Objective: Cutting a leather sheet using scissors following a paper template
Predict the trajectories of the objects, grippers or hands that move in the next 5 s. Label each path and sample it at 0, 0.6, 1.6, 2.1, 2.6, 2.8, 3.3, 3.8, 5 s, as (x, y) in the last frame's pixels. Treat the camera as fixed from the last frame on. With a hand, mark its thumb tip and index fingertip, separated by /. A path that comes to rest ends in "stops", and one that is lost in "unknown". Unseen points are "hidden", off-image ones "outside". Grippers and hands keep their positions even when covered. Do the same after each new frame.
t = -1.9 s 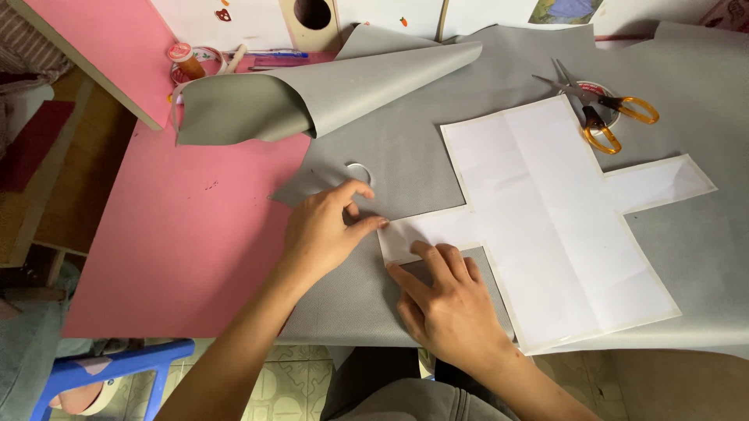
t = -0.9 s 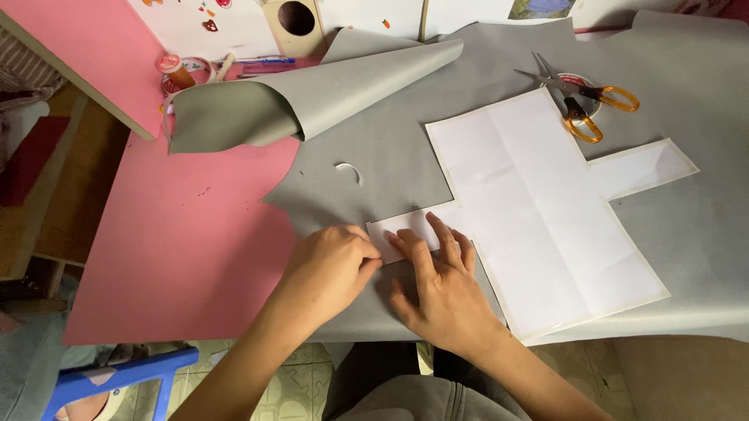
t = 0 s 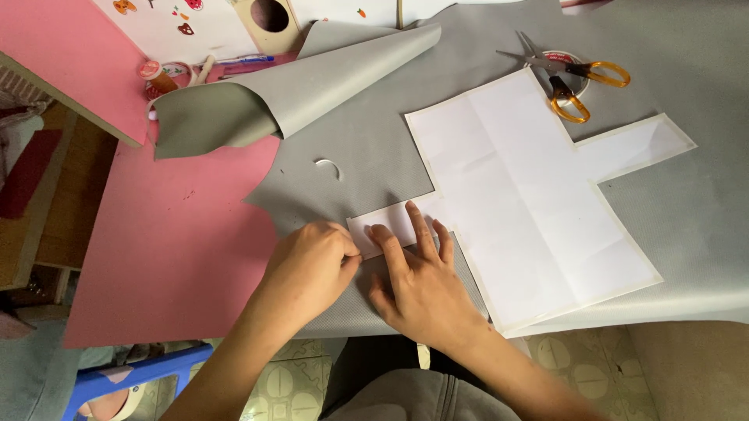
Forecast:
curled white tape backing strip: hidden hidden (355, 240) (354, 241) (333, 220) (309, 199) (313, 197) stops
left hand: (345, 255)/(334, 272) (352, 254)/(335, 276) (356, 257)/(359, 260) (355, 261)/(356, 263) (315, 219)/(308, 223) (289, 194)/(280, 192) (321, 234)/(347, 211) (326, 248)/(348, 225) (338, 242)/(333, 202)
right hand: (373, 280)/(374, 229) (372, 280)/(373, 228) (374, 281)/(371, 231) (374, 281)/(369, 231) (374, 284)/(369, 231) (373, 286)/(370, 232) (373, 283)/(373, 243) stops

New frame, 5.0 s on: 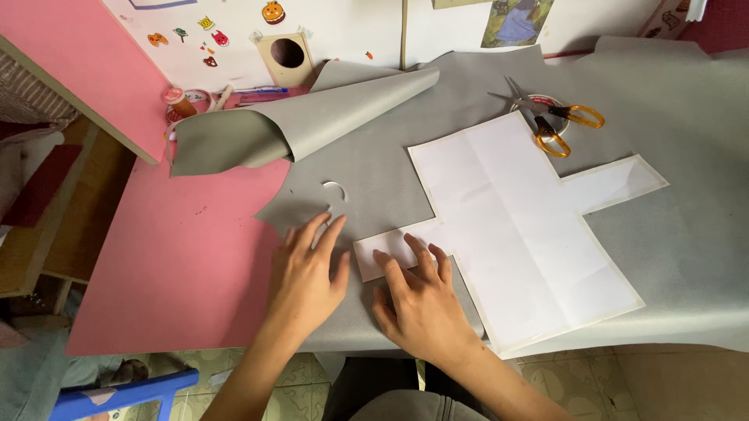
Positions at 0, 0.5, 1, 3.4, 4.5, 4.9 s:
white cross-shaped paper template: (509, 225) (509, 225) (509, 225) (509, 225) (515, 218) (559, 127)
left hand: (345, 256)/(342, 219) (338, 265)/(351, 243) (310, 234)/(320, 206) unknown
right hand: (377, 291)/(380, 257) (377, 293)/(378, 257) (377, 293)/(377, 256) (648, 206)/(648, 198) (592, 323)/(593, 311) outside

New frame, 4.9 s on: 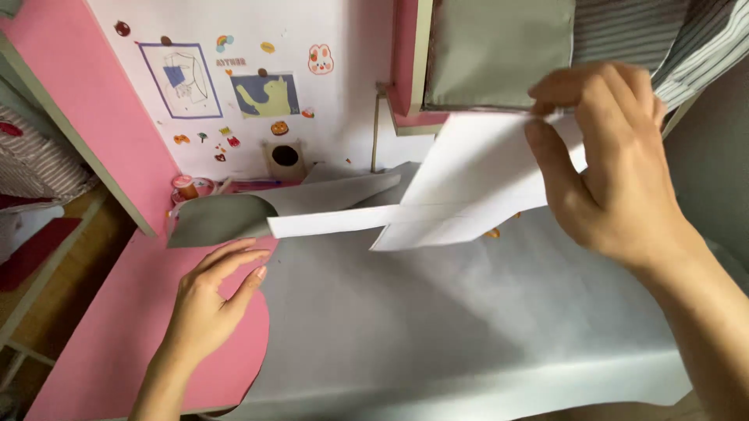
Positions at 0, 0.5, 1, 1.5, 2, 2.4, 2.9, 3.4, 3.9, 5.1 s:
white cross-shaped paper template: (462, 205) (404, 221) (401, 274) stops
left hand: (258, 272)/(266, 255) (334, 320)/(335, 303) (359, 368)/(352, 353) (363, 361)/(350, 349) (359, 360)/(344, 341) (356, 362)/(343, 342) (354, 361)/(345, 344) (349, 358)/(344, 339) (352, 357)/(346, 341) (388, 228)/(370, 208)
right hand: (537, 131)/(537, 111) (421, 84)/(436, 83) (377, 194)/(381, 183) (375, 207)/(378, 200) (375, 216)/(379, 206) (376, 222)/(375, 209) (372, 224)/(371, 212) (365, 229)/(372, 209) (368, 225)/(410, 203) (414, 255)/(432, 229)

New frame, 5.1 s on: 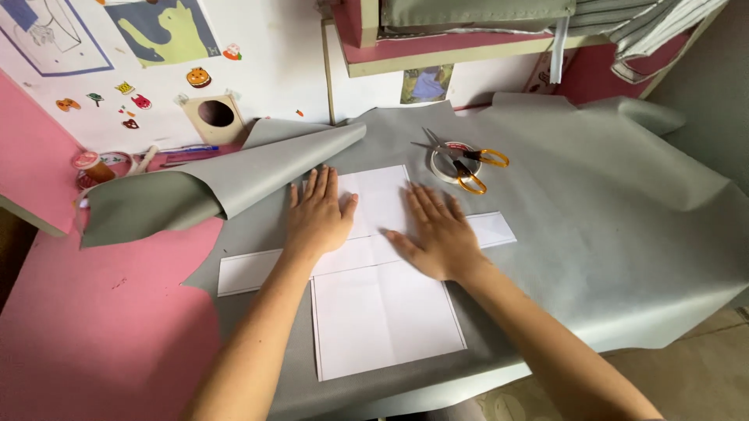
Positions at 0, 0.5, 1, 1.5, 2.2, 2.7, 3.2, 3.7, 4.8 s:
left hand: (354, 197)/(331, 173) (439, 251)/(438, 217) (456, 292)/(444, 239) (303, 266)/(277, 231) (332, 267)/(315, 229) (377, 265)/(365, 228) (377, 256)/(364, 222) (358, 213)/(345, 187) (359, 260)/(363, 229)
right hand: (387, 231)/(408, 192) (478, 224)/(493, 194) (481, 227)/(494, 196) (483, 231)/(496, 199) (427, 259)/(447, 215) (410, 303)/(410, 255) (391, 236)/(402, 202) (367, 250)/(367, 216) (385, 288)/(364, 238)

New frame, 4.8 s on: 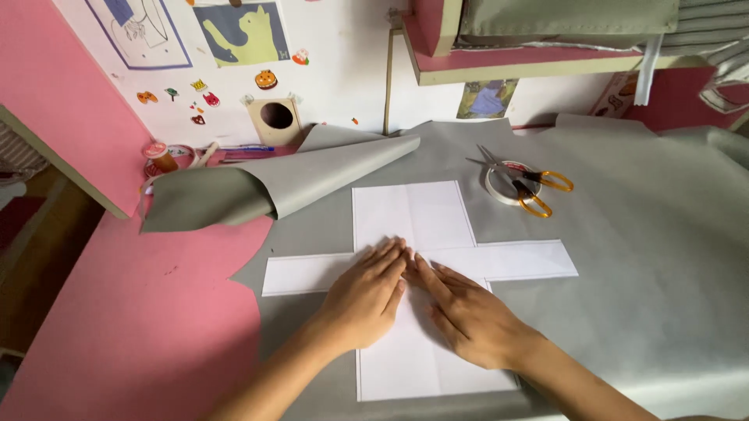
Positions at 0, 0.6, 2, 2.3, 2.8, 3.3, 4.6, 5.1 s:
left hand: (403, 274)/(409, 243) (396, 215)/(400, 184) (359, 314)/(320, 257) (362, 334)/(312, 290) (419, 260)/(412, 227) (402, 192)/(392, 171) (403, 241)/(400, 212) (403, 290)/(394, 252)
right hand: (428, 307)/(412, 252) (411, 213)/(406, 178) (510, 294)/(538, 244) (503, 358)/(538, 298) (425, 274)/(426, 241) (411, 205)/(416, 180) (410, 236)/(410, 208) (415, 287)/(423, 249)

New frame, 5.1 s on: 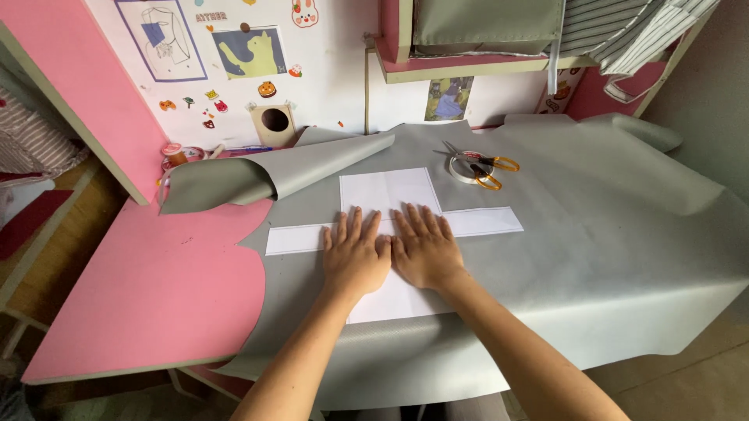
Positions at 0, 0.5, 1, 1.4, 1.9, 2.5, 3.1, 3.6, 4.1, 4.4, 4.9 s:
orange-handled scissors: (477, 164) (477, 164) (477, 164) (478, 164) (482, 157) (531, 180) (687, 303) (700, 313) (547, 206) (534, 206) (549, 184)
roll of white tape: (470, 167) (470, 167) (470, 167) (470, 167) (470, 167) (470, 167) (470, 167) (470, 167) (470, 167) (470, 167) (444, 172)
left hand: (383, 239)/(375, 215) (343, 236)/(317, 213) (344, 266)/(333, 235) (300, 256)/(298, 234) (301, 260)/(299, 240) (287, 253)/(288, 238) (291, 253)/(292, 238) (276, 236)/(283, 225) (455, 191)/(466, 169) (439, 195)/(445, 179) (427, 181)/(430, 173)
right hand: (392, 238)/(399, 214) (439, 245)/(461, 216) (496, 215)/(511, 190) (497, 176)/(491, 167) (490, 167)/(491, 173) (531, 193)/(519, 187) (666, 286)/(642, 295) (675, 294)/(665, 294) (534, 204)/(528, 206) (522, 203)/(520, 209) (542, 203)/(558, 180)

